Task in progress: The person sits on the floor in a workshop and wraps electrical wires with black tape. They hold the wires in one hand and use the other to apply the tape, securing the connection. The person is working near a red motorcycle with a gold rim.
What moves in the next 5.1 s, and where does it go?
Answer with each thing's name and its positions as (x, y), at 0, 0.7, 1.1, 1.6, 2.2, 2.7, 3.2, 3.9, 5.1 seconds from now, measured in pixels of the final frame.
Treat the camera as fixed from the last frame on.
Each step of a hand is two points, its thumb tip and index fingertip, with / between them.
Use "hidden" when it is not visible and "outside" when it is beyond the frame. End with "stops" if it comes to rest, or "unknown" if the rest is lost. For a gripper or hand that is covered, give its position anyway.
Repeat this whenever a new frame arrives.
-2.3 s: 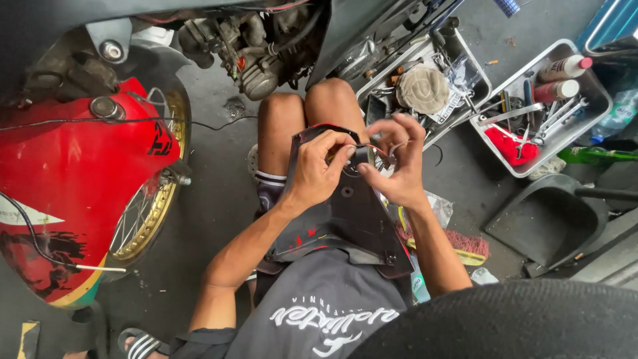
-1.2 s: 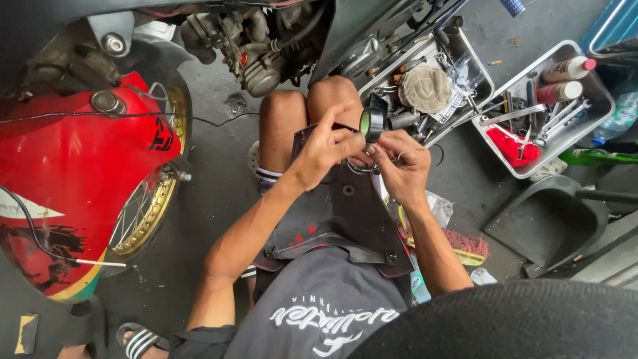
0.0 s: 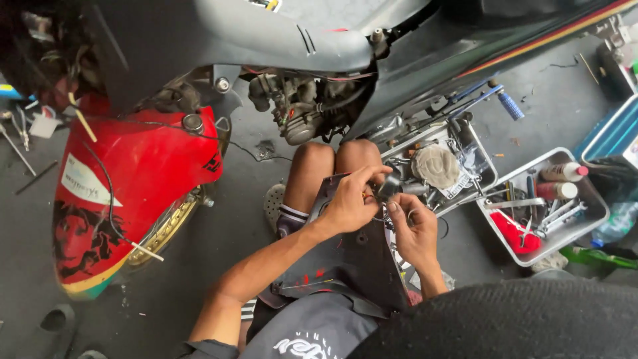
roll of black electrical tape: (389, 186) (385, 181) (370, 205) (384, 183) (390, 175) (382, 206) (390, 207) (395, 207) (394, 184)
thin wires with white connector: (389, 202) (387, 202) (393, 203) (395, 201) (394, 199) (397, 202) (403, 197) (405, 195) (389, 168)
left hand: (371, 202)/(392, 169) (396, 195)/(388, 176) (383, 226)/(388, 215) (388, 198)/(396, 161) (394, 183)/(380, 160) (391, 219)/(395, 200) (387, 214)/(396, 201) (386, 214)/(403, 192) (383, 174)/(384, 172)
right hand: (392, 204)/(389, 208) (386, 202)/(386, 214) (398, 198)/(393, 201) (397, 195)/(393, 195) (392, 194)/(387, 198) (396, 194)/(391, 201) (401, 192)/(396, 198) (403, 191)/(396, 197) (391, 186)/(392, 166)

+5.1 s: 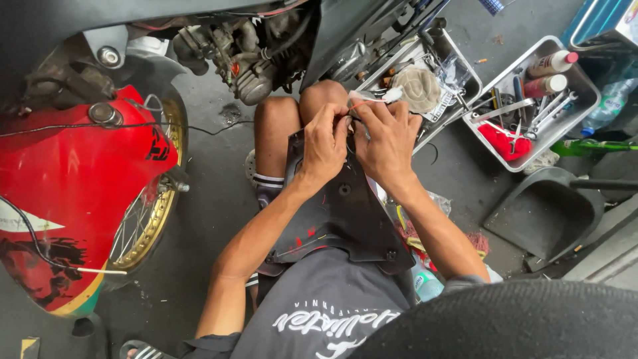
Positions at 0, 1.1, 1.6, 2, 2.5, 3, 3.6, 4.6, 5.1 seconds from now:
roll of black electrical tape: (360, 124) (359, 111) (361, 116) (369, 128) (402, 127) (421, 126) (407, 103) stops
thin wires with white connector: (351, 108) (354, 97) (357, 103) (360, 107) (344, 90) (336, 117) (364, 116) (366, 131) (367, 134)
left hand: (345, 115)/(346, 113) (341, 118)/(341, 114) (345, 113)/(348, 109) (352, 119)/(353, 114) (345, 112)/(349, 113) (342, 130)/(340, 124) (352, 130)/(352, 120) (360, 140)/(361, 132) (357, 148)/(361, 132)
right hand: (357, 127)/(353, 105) (376, 108)/(374, 96) (378, 98)/(379, 97) (352, 133)/(359, 117) (333, 228)/(333, 220) (414, 132)/(426, 116) (434, 83)/(440, 60) (390, 137)/(377, 128) (395, 118)/(384, 116)

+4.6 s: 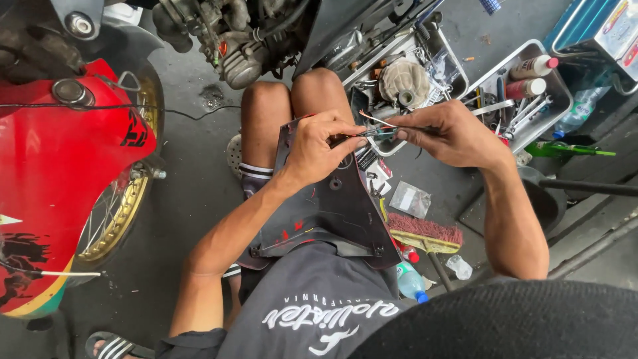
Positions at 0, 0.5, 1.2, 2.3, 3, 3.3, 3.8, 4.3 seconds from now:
left hand: (362, 137)/(364, 128) (357, 145)/(362, 127) (360, 126)/(352, 98) (364, 138)/(368, 131) (369, 134)/(379, 132) (367, 135)/(379, 133) (370, 140)/(370, 111) (365, 135)/(372, 128)
right hand: (397, 136)/(383, 126) (402, 117)/(391, 114) (378, 127)/(368, 127) (376, 133)/(373, 128) (377, 129)/(369, 124) (378, 123)/(370, 116) (391, 127)/(380, 127) (390, 131)/(378, 128)

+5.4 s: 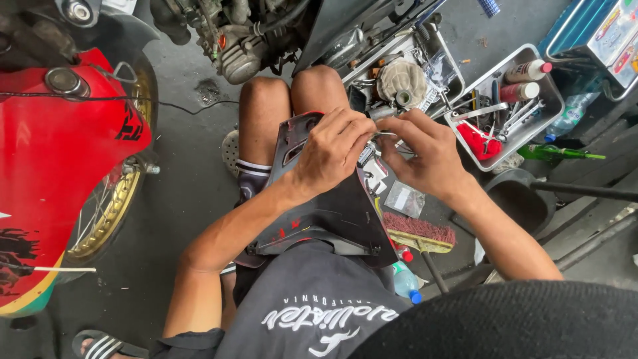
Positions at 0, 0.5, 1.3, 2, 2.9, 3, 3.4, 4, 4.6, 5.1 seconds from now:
thin wires with white connector: (379, 134) (383, 136) (369, 134) (369, 138) (368, 140) (368, 138) (365, 140) (372, 137) (372, 141) (368, 144)
left hand: (371, 128)/(376, 128) (377, 132)/(381, 131) (358, 131)/(362, 130) (359, 130)/(363, 133) (361, 135)/(368, 135) (359, 136)/(366, 137) (360, 134)/(365, 134) (368, 137)/(369, 133) (369, 141)/(367, 137) (370, 152)/(365, 147)
right hand: (385, 135)/(374, 122) (383, 144)/(382, 147) (374, 137)/(370, 129) (364, 149)/(368, 139) (376, 145)/(377, 155) (372, 142)/(376, 155) (368, 139)/(365, 139) (369, 145)/(373, 145) (377, 140)/(374, 137) (372, 148)/(375, 159)

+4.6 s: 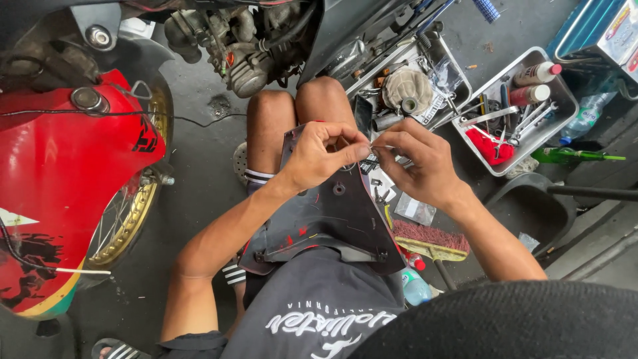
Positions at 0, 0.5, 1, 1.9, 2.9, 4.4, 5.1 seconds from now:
roll of black electrical tape: (409, 106) (409, 106) (409, 106) (409, 106) (409, 106) (455, 117) (391, 161)
thin wires with white connector: (373, 148) (369, 151) (371, 153) (369, 147) (357, 115) (362, 101) (361, 121)
left hand: (370, 148)/(369, 145) (370, 158)/(366, 154) (368, 169)/(368, 157) (366, 152)/(365, 142) (349, 131)/(345, 134) (351, 116)/(351, 110) (351, 133)/(357, 129)
right hand: (377, 146)/(374, 144) (373, 155)/(377, 165) (383, 153)/(371, 154) (382, 142)/(372, 142) (371, 126)/(363, 115) (471, 128)/(451, 115) (386, 187)/(379, 162)

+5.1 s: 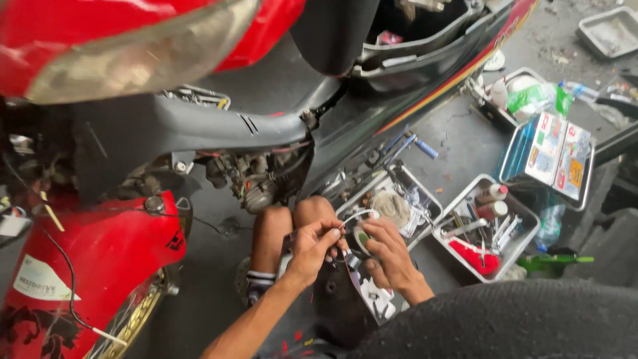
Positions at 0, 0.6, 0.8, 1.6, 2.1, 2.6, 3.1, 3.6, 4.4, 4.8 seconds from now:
roll of black electrical tape: (367, 239) (356, 229) (355, 228) (353, 229) (348, 226) (346, 220) (339, 210) (350, 241) (335, 233) (343, 216)
thin wires with white connector: (347, 219) (343, 227) (342, 228) (345, 230) (343, 232) (343, 230) (342, 230) (341, 232) (334, 226) (340, 228)
left hand: (340, 228)/(344, 225) (339, 236)/(342, 223) (349, 241)/(345, 221) (340, 232)/(343, 235) (339, 233)/(337, 232) (337, 230)/(337, 229) (333, 230)/(323, 220) (336, 232)/(326, 212) (331, 227)/(330, 215) (331, 223)/(334, 227)
right hand: (367, 264)/(361, 246) (359, 241)/(355, 239) (355, 239)/(355, 239) (351, 235)/(351, 238) (344, 239)/(347, 216) (342, 233)/(350, 232) (344, 226)/(343, 217) (354, 242)/(348, 226) (342, 231)/(342, 232) (342, 230)/(352, 210)

